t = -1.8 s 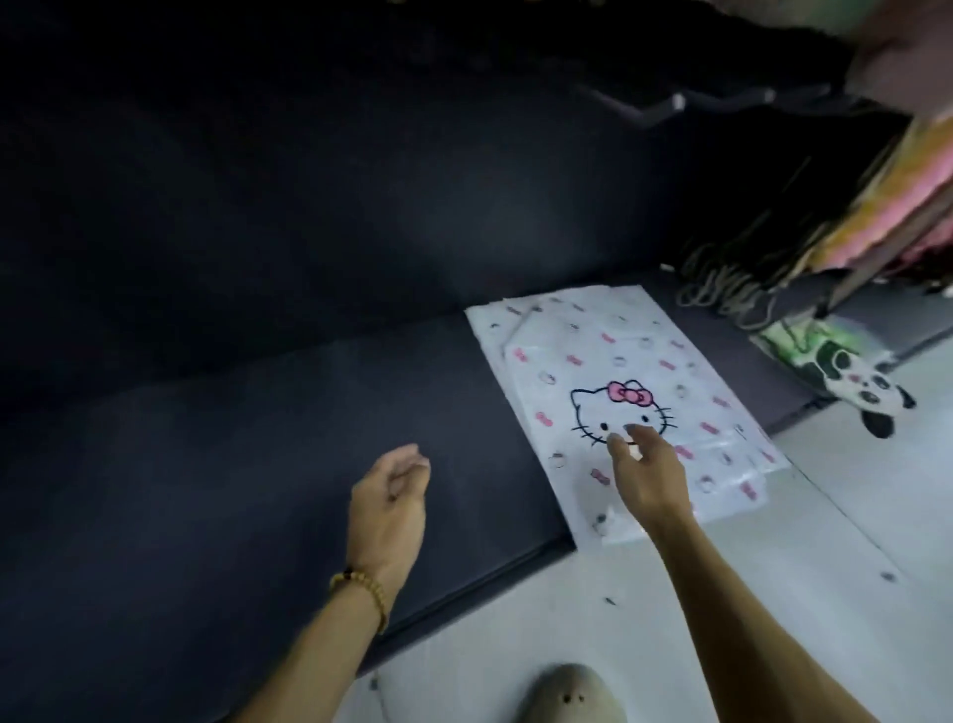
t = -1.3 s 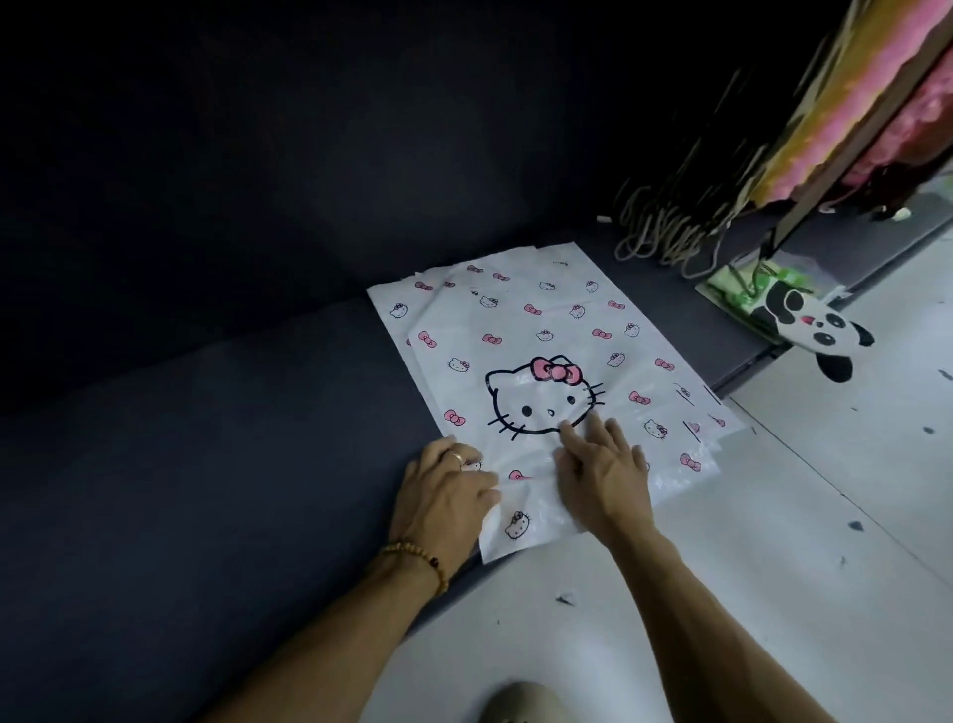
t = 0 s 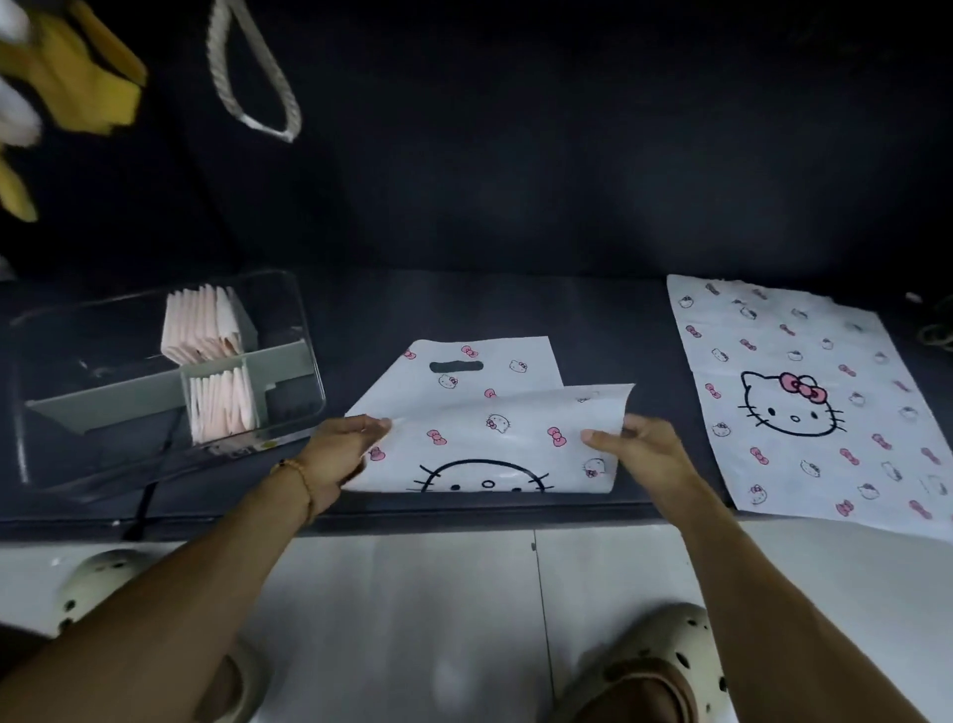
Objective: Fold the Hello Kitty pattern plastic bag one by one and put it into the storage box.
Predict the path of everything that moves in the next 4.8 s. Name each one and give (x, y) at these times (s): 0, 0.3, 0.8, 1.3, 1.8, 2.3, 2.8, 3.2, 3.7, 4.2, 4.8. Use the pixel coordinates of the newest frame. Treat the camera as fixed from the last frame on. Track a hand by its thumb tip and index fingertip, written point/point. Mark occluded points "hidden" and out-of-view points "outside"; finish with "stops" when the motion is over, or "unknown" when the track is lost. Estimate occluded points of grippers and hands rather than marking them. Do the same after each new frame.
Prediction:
Hello Kitty plastic bag: (484, 432) (497, 414) (516, 423) (514, 423) (503, 417) (496, 417) (498, 417) (499, 423) (499, 419) (492, 445) (492, 433)
left hand: (392, 423)/(397, 431) (386, 381)/(400, 427) (426, 423)/(388, 403) (414, 410)/(407, 361) (398, 439)/(394, 432) (461, 467)/(459, 420) (462, 469)/(452, 421) (460, 470)/(452, 423) (467, 475)/(458, 418) (408, 424)/(404, 442) (405, 399)/(377, 399)
right hand: (580, 437)/(583, 425) (601, 408)/(614, 430) (604, 444)/(593, 435) (597, 446)/(607, 438) (602, 447)/(605, 463) (592, 437)/(602, 456) (494, 482)/(502, 433) (547, 499)/(542, 463) (533, 495)/(543, 458) (583, 464)/(587, 465) (597, 449)/(602, 468)

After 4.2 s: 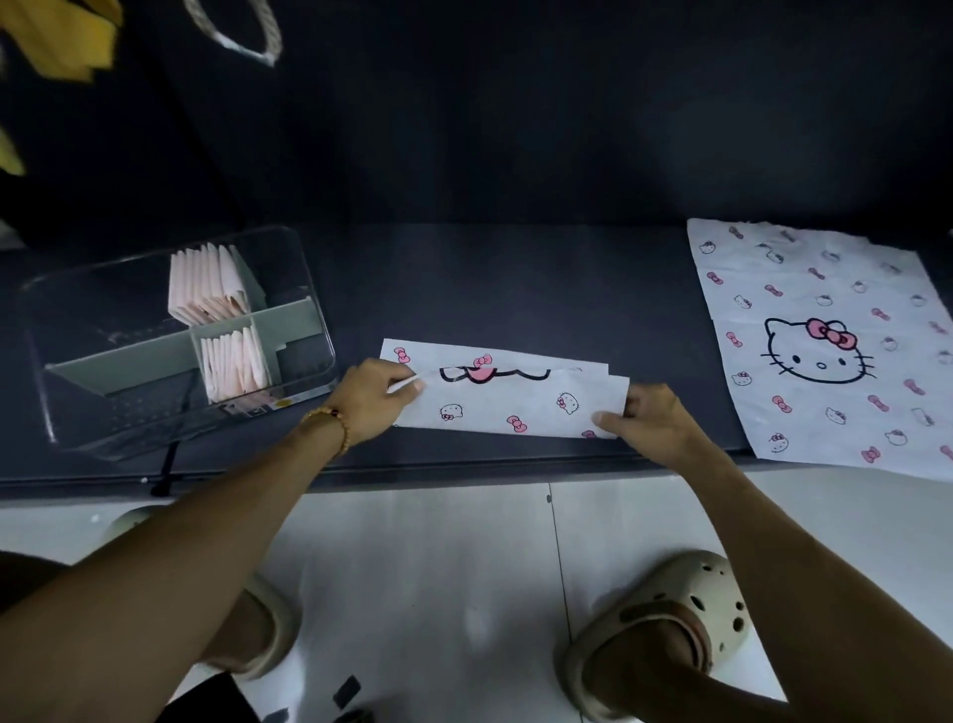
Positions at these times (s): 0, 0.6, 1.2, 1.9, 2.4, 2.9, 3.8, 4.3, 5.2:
Hello Kitty plastic bag: (503, 395) (506, 393) (509, 393) (504, 392) (483, 383) (466, 374) (470, 373) (480, 396) (472, 394)
left hand: (419, 379)/(415, 397) (415, 356)/(388, 357) (444, 395)/(448, 350) (449, 407)/(446, 349) (449, 431)/(413, 385) (420, 442)/(430, 421) (440, 383)/(430, 397) (463, 422)/(451, 377) (504, 396)/(519, 363)
right hand: (597, 416)/(601, 416) (612, 400)/(616, 419) (612, 399)/(621, 384) (549, 408)/(563, 367) (506, 422)/(511, 410) (474, 434)/(470, 409) (513, 375)/(512, 399) (516, 370)/(527, 365) (520, 419)/(535, 384)

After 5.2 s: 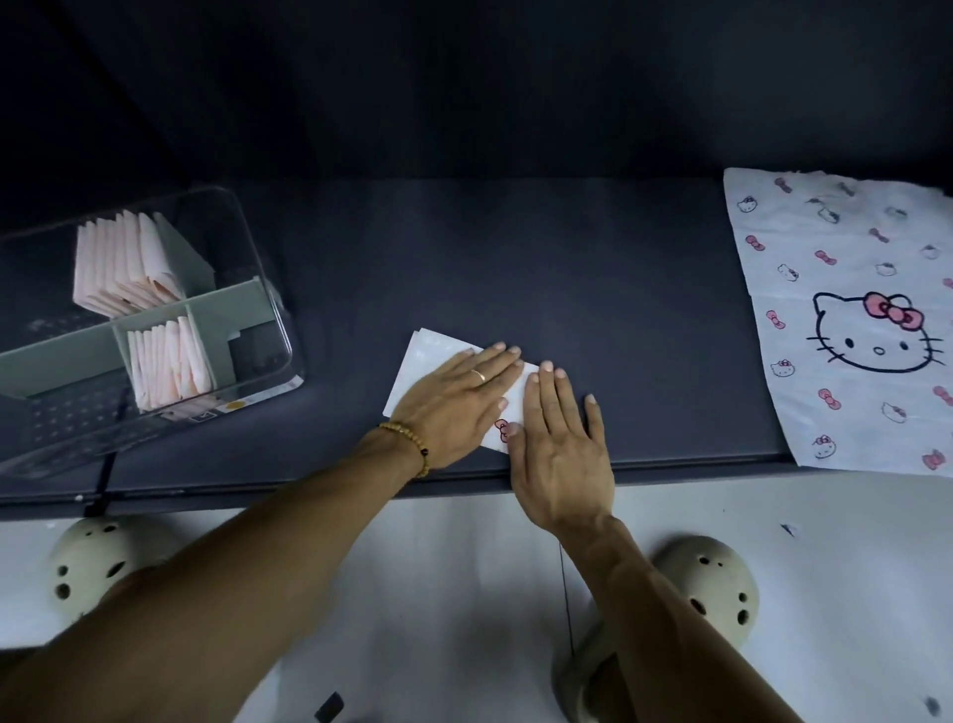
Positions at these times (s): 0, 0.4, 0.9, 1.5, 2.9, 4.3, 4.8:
clear storage box with green dividers: (125, 323) (125, 323) (125, 323) (125, 323) (125, 323) (171, 324) (227, 286)
Hello Kitty plastic bag: (462, 391) (465, 392) (449, 434) (443, 408) (434, 410) (64, 285) (40, 267)
left hand: (499, 393)/(518, 352) (417, 385)/(427, 333) (450, 496)/(436, 435) (398, 404)/(377, 437) (376, 425)/(377, 372) outside (55, 387)/(69, 364)
right hand: (518, 422)/(537, 378) (521, 413)/(530, 379) (479, 516)/(489, 463) (470, 404)/(492, 433) (481, 415)/(481, 375) (40, 279)/(54, 315) outside/(16, 328)

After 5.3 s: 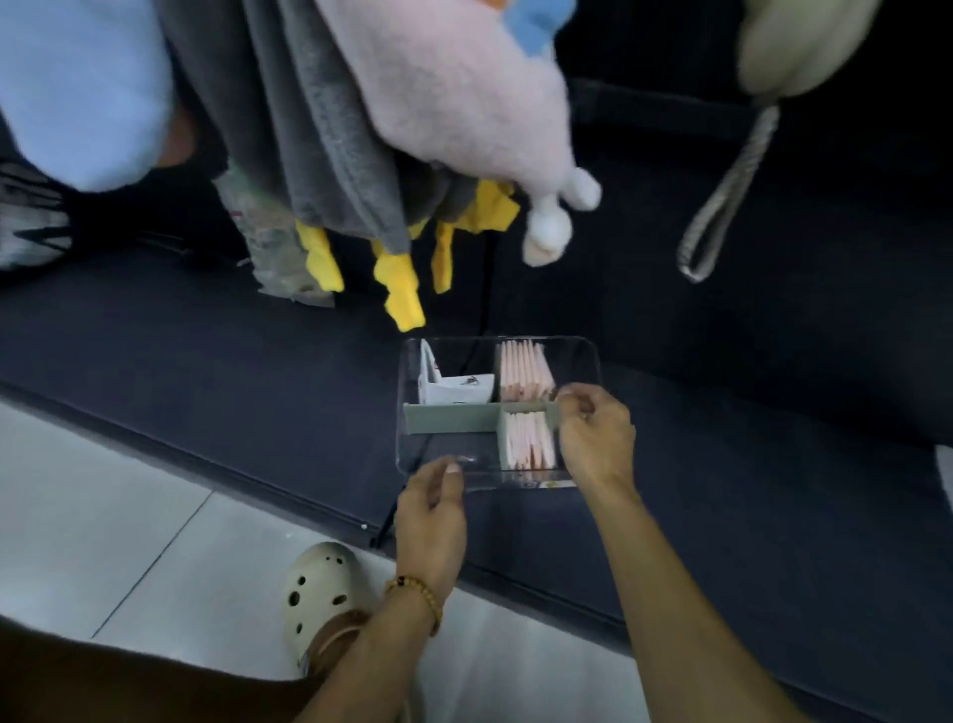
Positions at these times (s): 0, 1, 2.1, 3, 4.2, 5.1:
clear storage box with green dividers: (499, 411) (443, 397) stops
Hello Kitty plastic bag: hidden outside (891, 585) (826, 579) (808, 566) (805, 554)
left hand: (453, 466)/(458, 456) outside/(951, 641) (771, 676)/(746, 613) (683, 524)/(678, 522) (754, 585)/(748, 529) (724, 501)/(710, 451)
right hand: (570, 392)/(558, 387) outside (917, 704)/(902, 686) (917, 659)/(913, 671) (908, 638)/(926, 665) (837, 555)/(877, 536)

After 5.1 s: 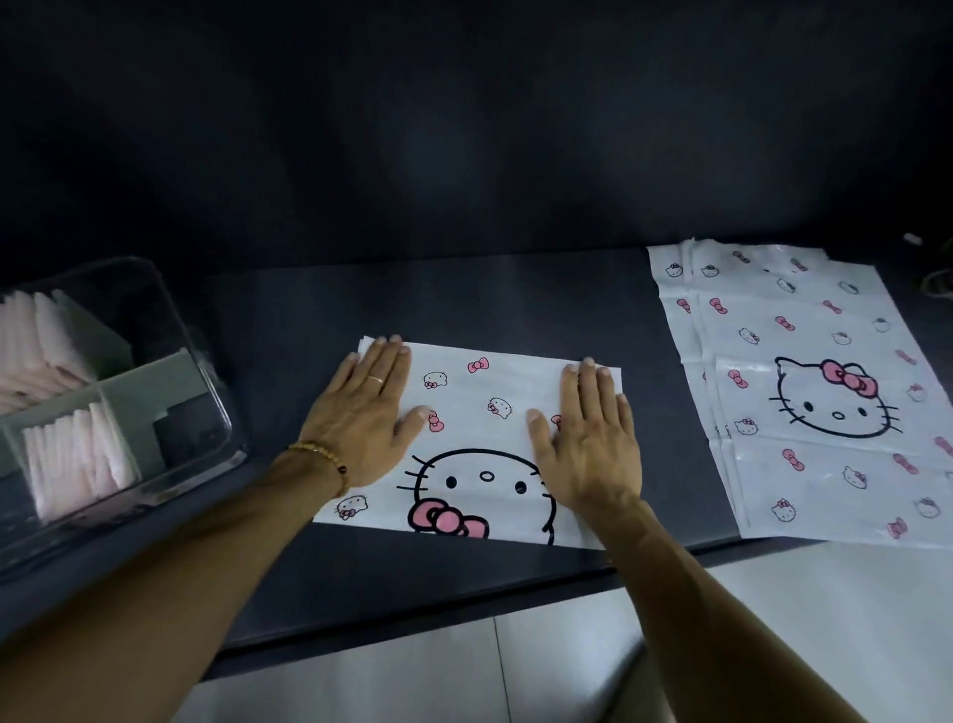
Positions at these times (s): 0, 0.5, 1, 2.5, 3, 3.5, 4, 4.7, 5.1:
Hello Kitty plastic bag: (479, 444) (486, 442) (484, 445) (488, 497) (485, 493) (488, 497) (479, 496) (467, 496) (455, 488)
left hand: (418, 402)/(398, 343) (467, 483)/(451, 403) (455, 498)/(434, 402) (362, 455)/(341, 440) (491, 514)/(508, 467) (466, 520)/(482, 447) (428, 513)/(424, 435) (393, 581)/(371, 487) (358, 588)/(385, 560)
right hand: (538, 410)/(577, 366) (535, 413)/(573, 367) (524, 502)/(538, 435) (611, 477)/(635, 507) (607, 478)/(649, 511) (444, 474)/(458, 433) (531, 497)/(552, 438) (483, 572)/(492, 529) (463, 584)/(462, 542)

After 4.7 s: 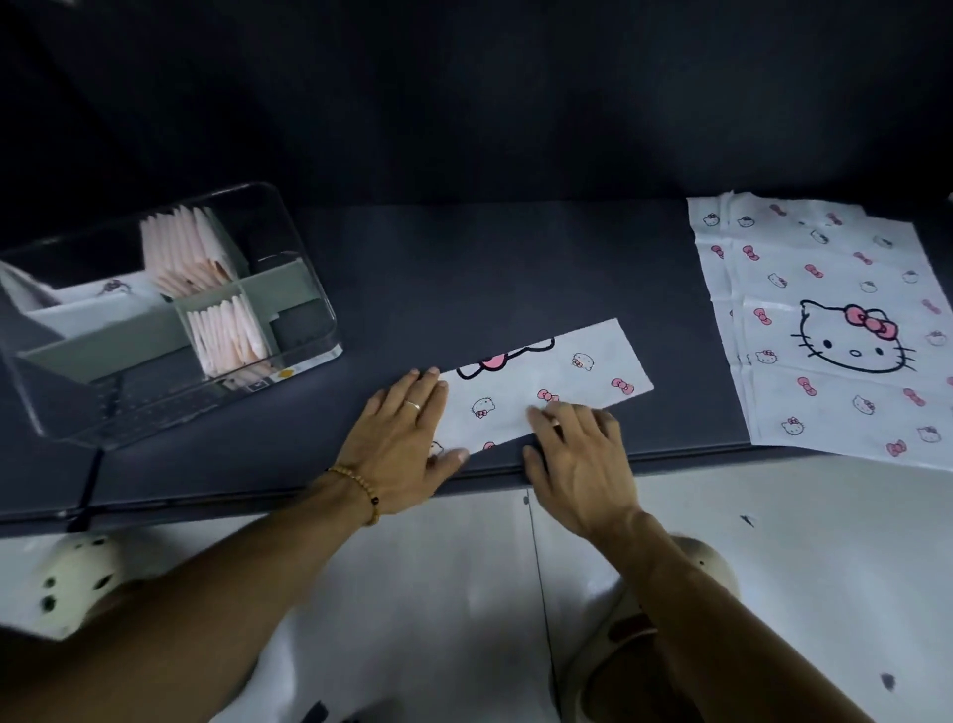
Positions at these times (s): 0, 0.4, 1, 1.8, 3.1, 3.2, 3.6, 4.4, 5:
Hello Kitty plastic bag: (518, 391) (509, 380) (482, 379) (479, 393) (467, 413) (456, 415) (439, 424) (440, 396) (432, 393)
left hand: (458, 450)/(439, 382) (434, 447)/(451, 434) (454, 391)/(438, 417) (456, 405)/(447, 363) (449, 407)/(460, 349) (442, 412)/(460, 362) (432, 501)/(420, 429) (418, 369)/(383, 375) (453, 398)/(461, 360)
right hand: (529, 448)/(537, 421) (512, 457)/(512, 427) (520, 390)/(525, 415) (517, 415)/(533, 387) (490, 428)/(484, 393) (471, 446)/(469, 405) (483, 498)/(466, 441) (476, 390)/(486, 367) (477, 402)/(478, 372)

